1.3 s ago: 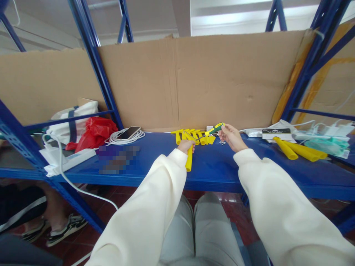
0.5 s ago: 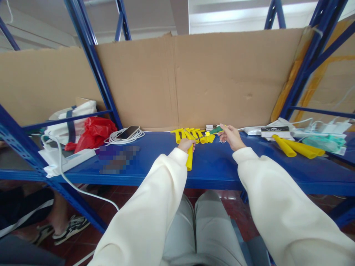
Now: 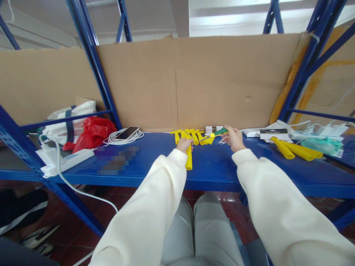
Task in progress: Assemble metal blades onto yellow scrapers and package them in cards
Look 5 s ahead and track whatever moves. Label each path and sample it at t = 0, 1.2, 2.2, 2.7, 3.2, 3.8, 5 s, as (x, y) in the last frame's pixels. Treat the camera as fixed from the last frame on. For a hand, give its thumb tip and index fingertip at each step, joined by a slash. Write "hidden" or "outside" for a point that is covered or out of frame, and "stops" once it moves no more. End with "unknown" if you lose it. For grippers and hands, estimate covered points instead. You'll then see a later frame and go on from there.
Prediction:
green and yellow screwdriver: (217, 133) (206, 148) stops
yellow plastic scraper: (189, 155) (192, 155) (192, 155) (192, 155) (193, 155) (200, 146) (201, 146)
left hand: (195, 141)/(194, 139) (200, 148)/(205, 138) (201, 148)/(206, 141) (200, 148)/(204, 141) (200, 147)/(203, 140) (199, 148)/(207, 142) (199, 147)/(207, 141)
right hand: (223, 126)/(226, 129) (226, 143)/(219, 142) (219, 146)/(218, 148) (219, 147)/(217, 148) unknown

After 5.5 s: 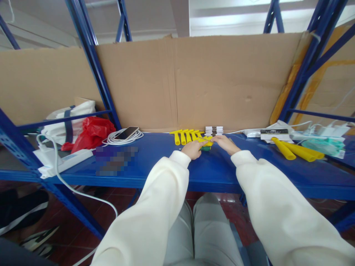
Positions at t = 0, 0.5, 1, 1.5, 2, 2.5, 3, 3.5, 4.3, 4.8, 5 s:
yellow plastic scraper: (201, 146) (193, 151) (195, 151) (196, 152) stops
left hand: (198, 150)/(207, 142) (198, 142)/(202, 132) (204, 140)/(202, 130) (206, 143)/(204, 135) (206, 142)/(203, 134) (207, 144)/(203, 136) (206, 144)/(202, 135) (206, 144)/(202, 135) (207, 145)/(203, 135) stops
right hand: (211, 140)/(209, 143) (224, 141)/(223, 143) (223, 144)/(220, 146) (220, 144)/(217, 146) (217, 146)/(217, 147) (219, 145)/(216, 147) (218, 145)/(215, 146) (218, 146)/(215, 148) (217, 146)/(214, 149) (215, 144)/(212, 144) (208, 137)/(211, 136)

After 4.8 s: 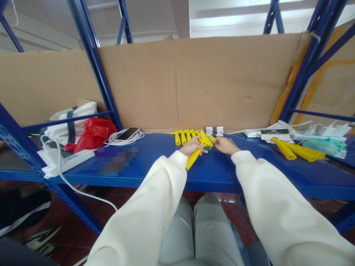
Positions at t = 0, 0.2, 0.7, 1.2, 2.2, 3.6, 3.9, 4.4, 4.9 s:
green and yellow screwdriver: (208, 149) (208, 149) (208, 149) (208, 149) (208, 149) (224, 130) (220, 130) stops
left hand: (207, 145)/(204, 137) (208, 147)/(205, 138) (207, 149)/(206, 141) (207, 150)/(206, 141) (206, 143)/(202, 134) (200, 140)/(197, 132) (201, 143)/(200, 134) stops
right hand: (216, 144)/(212, 144) (208, 137)/(211, 136) (206, 139)/(210, 137) (206, 140)/(208, 136) (207, 133)/(209, 136) (230, 117)/(233, 126) (227, 118)/(231, 127) stops

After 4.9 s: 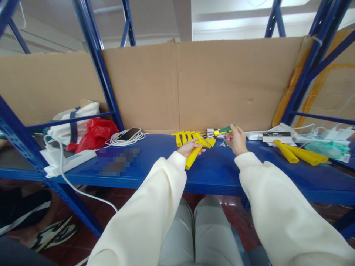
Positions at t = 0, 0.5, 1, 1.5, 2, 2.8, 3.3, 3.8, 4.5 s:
right hand: (228, 121)/(231, 129) (225, 120)/(224, 126) (223, 122)/(227, 130) (224, 126)/(224, 126) (223, 123)/(227, 128) (226, 118)/(224, 129) (225, 122)/(225, 126) (225, 123)/(226, 126) (226, 123)/(230, 128)

